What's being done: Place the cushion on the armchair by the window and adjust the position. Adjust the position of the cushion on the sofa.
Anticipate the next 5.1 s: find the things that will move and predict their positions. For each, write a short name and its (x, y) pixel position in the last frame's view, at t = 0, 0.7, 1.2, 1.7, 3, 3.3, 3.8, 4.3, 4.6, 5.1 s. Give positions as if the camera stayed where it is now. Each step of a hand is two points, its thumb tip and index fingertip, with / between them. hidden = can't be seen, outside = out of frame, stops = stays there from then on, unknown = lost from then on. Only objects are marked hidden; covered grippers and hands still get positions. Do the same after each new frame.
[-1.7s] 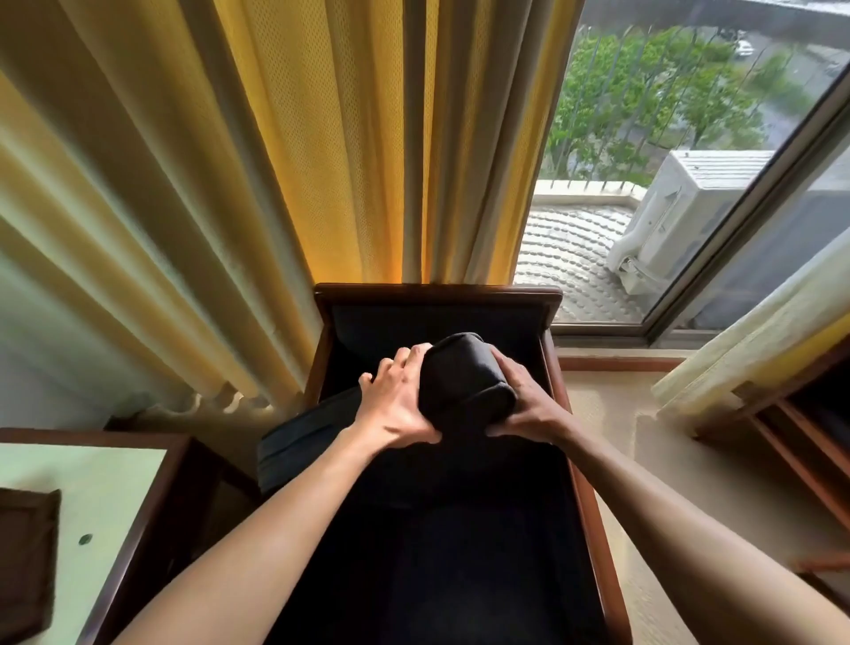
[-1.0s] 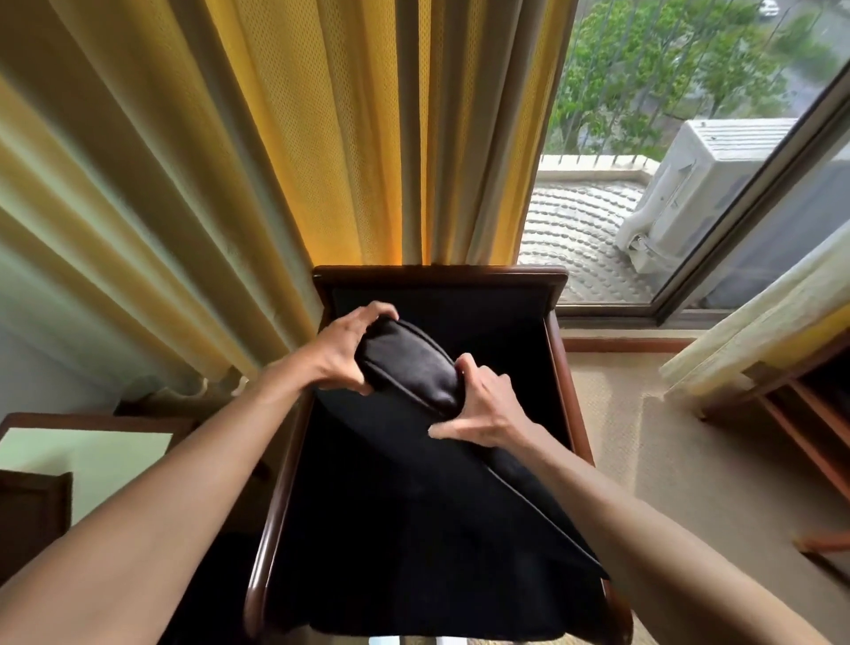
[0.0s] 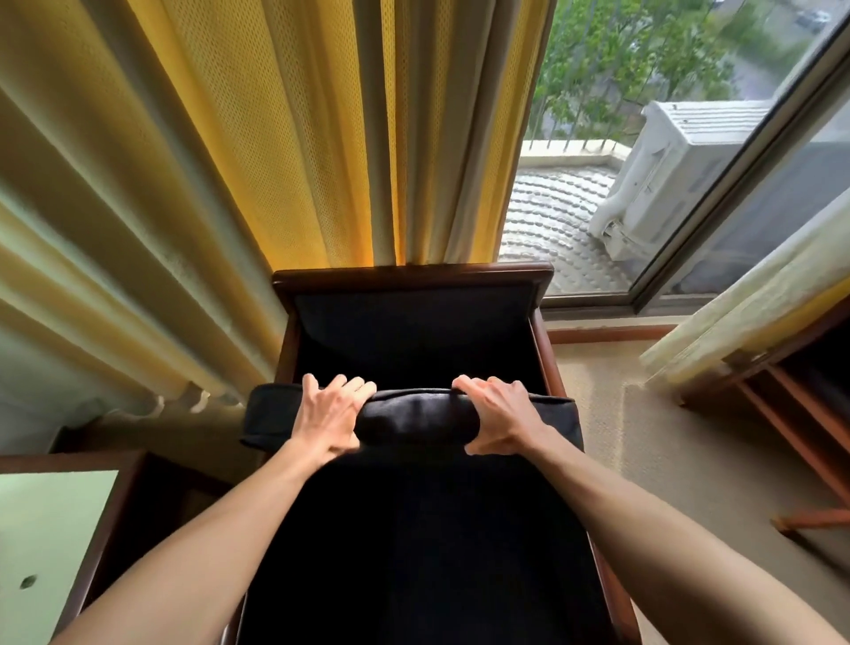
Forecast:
black armchair cushion: (414, 446) (416, 375) (412, 354) (416, 340) (410, 359) (410, 359) hidden hidden hidden hidden
left hand: (342, 438)/(360, 401) (373, 384)/(376, 325) (349, 368)/(358, 313) (352, 348)/(362, 290) (310, 287)/(297, 252) outside unknown
right hand: (467, 447)/(458, 390) (469, 385)/(467, 323) (485, 365)/(473, 307) (488, 349)/(482, 292) (399, 274)/(389, 254) (64, 164)/(58, 130) unknown

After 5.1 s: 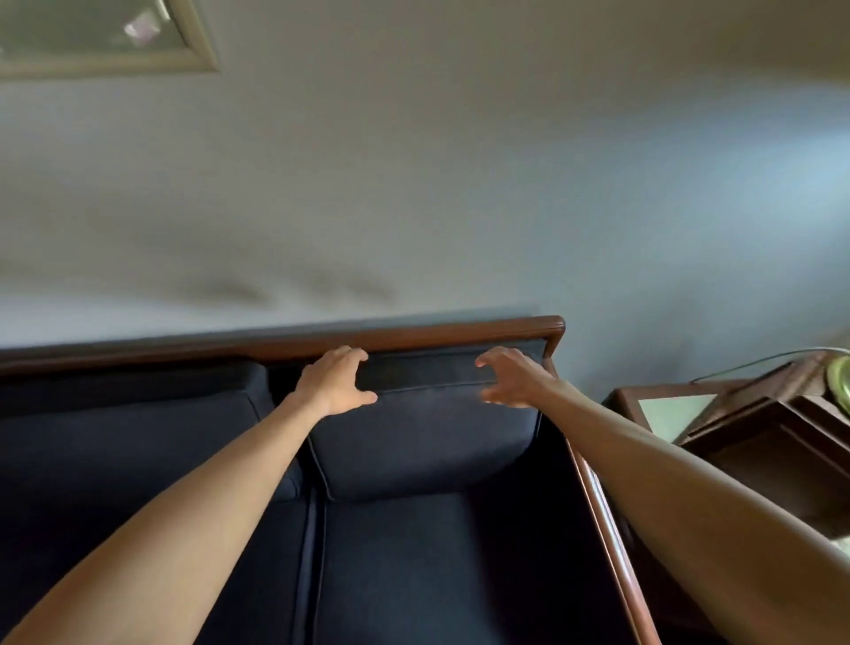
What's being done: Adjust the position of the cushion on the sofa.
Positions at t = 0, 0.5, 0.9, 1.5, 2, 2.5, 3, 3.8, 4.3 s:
dark blue sofa back cushion: (425, 426) (421, 430) (434, 435) (437, 426) (436, 425) (435, 433) (435, 426) (455, 428) (455, 428)
left hand: (376, 395)/(364, 354) (357, 437)/(361, 364) (367, 451)/(368, 393) (373, 430)/(379, 369) (374, 426)/(378, 368) (371, 453)/(376, 378) (364, 422)/(378, 365) (341, 405)/(340, 371) (103, 419)/(105, 363)
right hand: (481, 395)/(478, 362) (488, 430)/(477, 360) (502, 446)/(493, 387) (503, 415)/(506, 362) (506, 424)/(505, 362) (491, 440)/(490, 369) (497, 413)/(486, 355) (408, 400)/(399, 364) (177, 402)/(178, 351)

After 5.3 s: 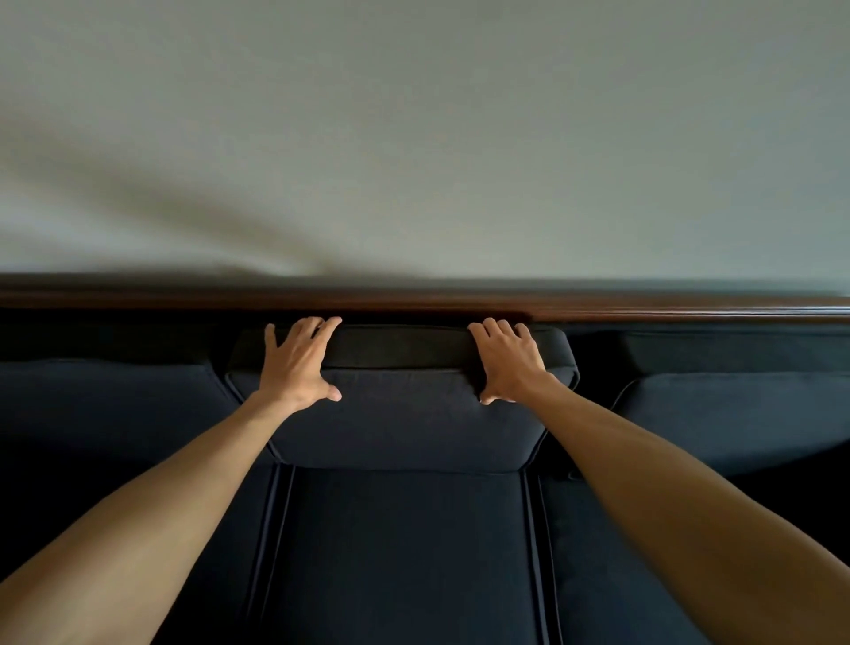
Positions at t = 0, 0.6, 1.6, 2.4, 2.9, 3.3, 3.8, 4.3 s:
dark blue sofa back cushion: (402, 399) (417, 401) (459, 401) stops
dark blue sofa back cushion: (106, 406) (106, 406) (106, 406) (115, 401) (88, 401) (79, 393) (73, 409) (73, 409)
left hand: (342, 396)/(336, 317) (358, 398)/(349, 321) (192, 354)/(194, 302) outside outside outside outside outside
right hand: (481, 406)/(475, 332) (493, 409)/(488, 323) (264, 347)/(262, 313) (130, 408)/(155, 343) (120, 403)/(139, 320) (130, 391)/(147, 309) (62, 392)/(96, 310) outside

